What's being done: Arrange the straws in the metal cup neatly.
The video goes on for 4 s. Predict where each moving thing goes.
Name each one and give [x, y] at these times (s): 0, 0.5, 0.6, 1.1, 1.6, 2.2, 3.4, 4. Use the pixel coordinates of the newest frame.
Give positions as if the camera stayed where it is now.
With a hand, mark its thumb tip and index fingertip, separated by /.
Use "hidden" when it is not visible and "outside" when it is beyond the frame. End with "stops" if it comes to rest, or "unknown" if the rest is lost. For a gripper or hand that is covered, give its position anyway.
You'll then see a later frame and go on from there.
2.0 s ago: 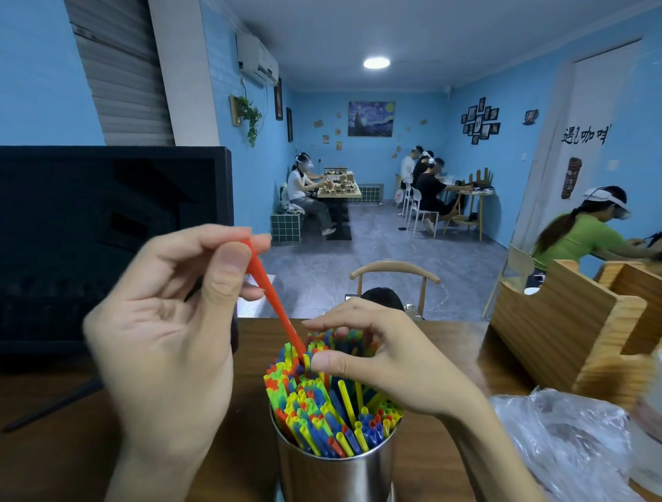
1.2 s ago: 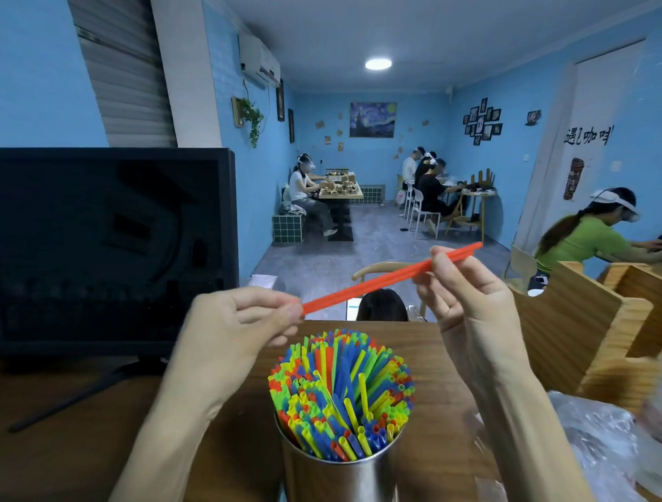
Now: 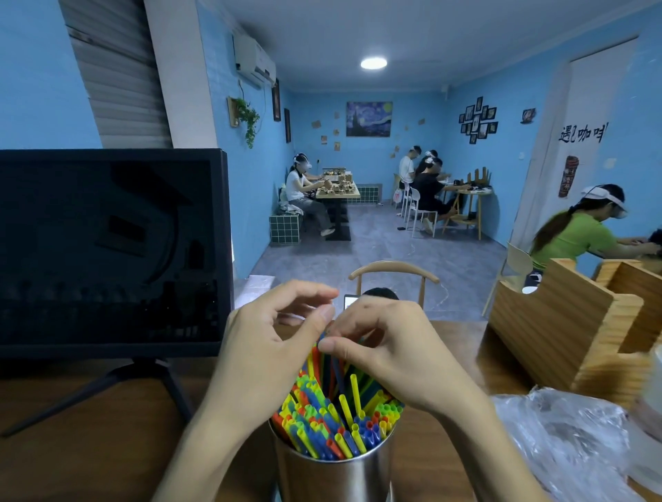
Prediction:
yellow straw: hidden hidden hidden [302, 334] [310, 281] [360, 263] hidden hidden
left hand: [325, 308]/[337, 294] [320, 324]/[329, 335] [320, 325]/[327, 336] [303, 288]/[306, 284] [198, 251]/[199, 243] [342, 355]/[342, 345] [330, 341]/[342, 346] [327, 348]/[337, 358]
right hand: [321, 341]/[329, 343] [335, 328]/[326, 330] [336, 329]/[329, 337] [336, 323]/[329, 308] [359, 304]/[352, 308] [346, 302]/[338, 294] [325, 348]/[330, 304] [345, 339]/[338, 331]

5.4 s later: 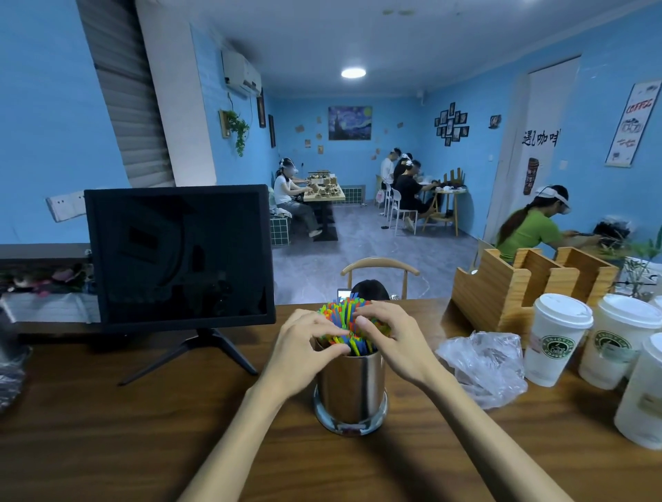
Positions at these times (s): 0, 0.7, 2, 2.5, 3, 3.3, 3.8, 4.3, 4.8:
yellow straw: hidden hidden [379, 268] [361, 292] hidden hidden hidden hidden hidden
yellow straw: hidden hidden hidden hidden [325, 292] [336, 268] [378, 254] hidden hidden
left hand: [349, 346]/[348, 330] [337, 327]/[340, 304] [343, 317]/[342, 300] [332, 303]/[332, 297] [275, 256]/[271, 250] [276, 271]/[271, 270] [338, 307]/[345, 298] [337, 304]/[347, 297] [346, 295]/[343, 291]
right hand: [362, 319]/[357, 320] [335, 340]/[340, 329] [376, 269]/[370, 272] [360, 308]/[358, 263] [353, 305]/[353, 304] [397, 264]/[368, 278] [375, 254]/[370, 257] [361, 304]/[359, 302] [359, 301]/[354, 304]

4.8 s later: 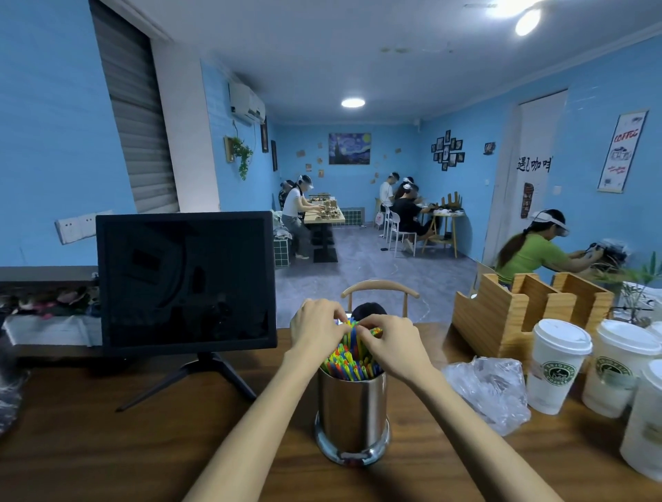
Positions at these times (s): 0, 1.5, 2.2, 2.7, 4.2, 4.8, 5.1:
blue straw: hidden hidden [340, 291] [384, 284] hidden hidden hidden
pair of yellow straws: hidden hidden hidden hidden [325, 291] [370, 286] [371, 295]
left hand: [348, 319]/[345, 315] [338, 329]/[336, 329] [312, 270]/[314, 271] [336, 315]/[335, 315] [295, 249]/[299, 247] [357, 336]/[353, 326] [369, 350]/[364, 341]
right hand: [360, 326]/[356, 329] [361, 330]/[353, 316] [360, 311]/[359, 315] [398, 276]/[403, 270] [340, 335]/[341, 340] [375, 261]/[375, 257] [377, 273]/[383, 249]

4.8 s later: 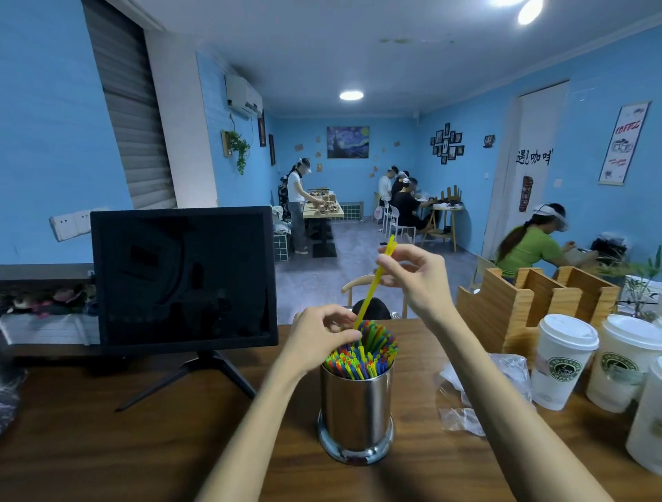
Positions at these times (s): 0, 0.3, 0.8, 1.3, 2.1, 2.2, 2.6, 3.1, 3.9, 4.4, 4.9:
left hand: [361, 333]/[357, 324] [373, 348]/[368, 339] [359, 341]/[365, 332] [362, 333]/[360, 322] [349, 352]/[350, 347] [345, 352]/[351, 345] [350, 344]/[351, 343] [350, 340]/[352, 334] [349, 344]/[355, 344] [349, 347]/[353, 339] [346, 334]/[348, 321]
right hand: [380, 257]/[379, 252] [381, 270]/[387, 245] [355, 325]/[356, 336] [368, 318]/[362, 311] [344, 351]/[357, 358] [347, 348]/[356, 355] [352, 343]/[358, 353] [354, 340]/[361, 352] [357, 340]/[362, 353] [354, 337]/[363, 350] [356, 328]/[361, 340]

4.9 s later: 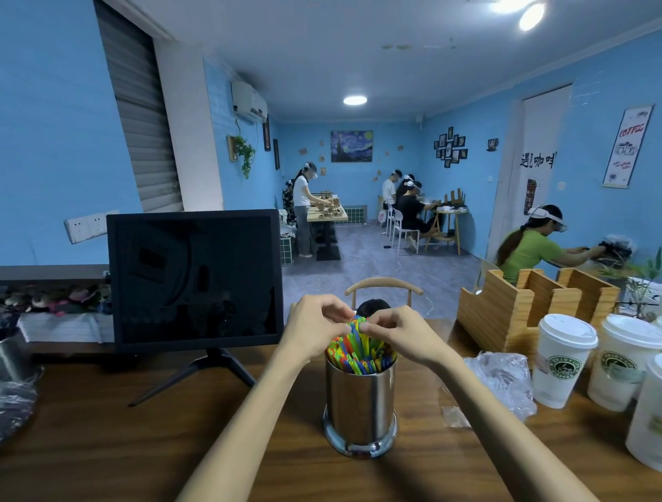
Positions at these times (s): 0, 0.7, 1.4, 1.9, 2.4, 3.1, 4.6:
green straw: hidden [359, 311] [374, 288] [345, 275] [343, 301] [353, 345] hidden
yellow straw: hidden hidden [378, 286] [345, 270] [344, 298] [336, 290] [366, 322]
left hand: [350, 331]/[353, 318] [355, 315]/[353, 301] [373, 315]/[372, 321] [312, 267]/[311, 263] [336, 267]/[331, 252] [322, 252]/[316, 236] [358, 329]/[359, 337]
right hand: [360, 325]/[365, 337] [353, 316]/[355, 303] [387, 247]/[389, 232] [399, 282]/[400, 280] [348, 337]/[356, 341] [355, 307]/[354, 278] [360, 313]/[370, 321]

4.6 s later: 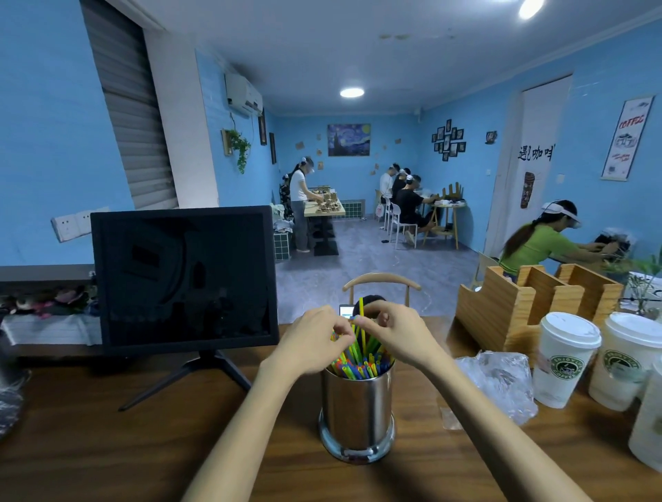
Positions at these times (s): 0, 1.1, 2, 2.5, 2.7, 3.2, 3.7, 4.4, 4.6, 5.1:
left hand: [354, 332]/[355, 339] [344, 337]/[339, 344] [344, 354]/[345, 347] [347, 321]/[351, 312] [352, 321]/[350, 315] [345, 352]/[340, 350] [339, 354]/[338, 351] [349, 326]/[347, 320] [351, 330]/[350, 325] [292, 262]/[289, 254]
right hand: [356, 314]/[367, 322] [384, 279]/[377, 274] [356, 326]/[358, 337] [350, 333]/[351, 328] [352, 333]/[357, 333] [356, 331]/[361, 331] [360, 332]/[366, 333] [363, 338]/[350, 314] [355, 337]/[351, 331] [352, 347]/[346, 336]

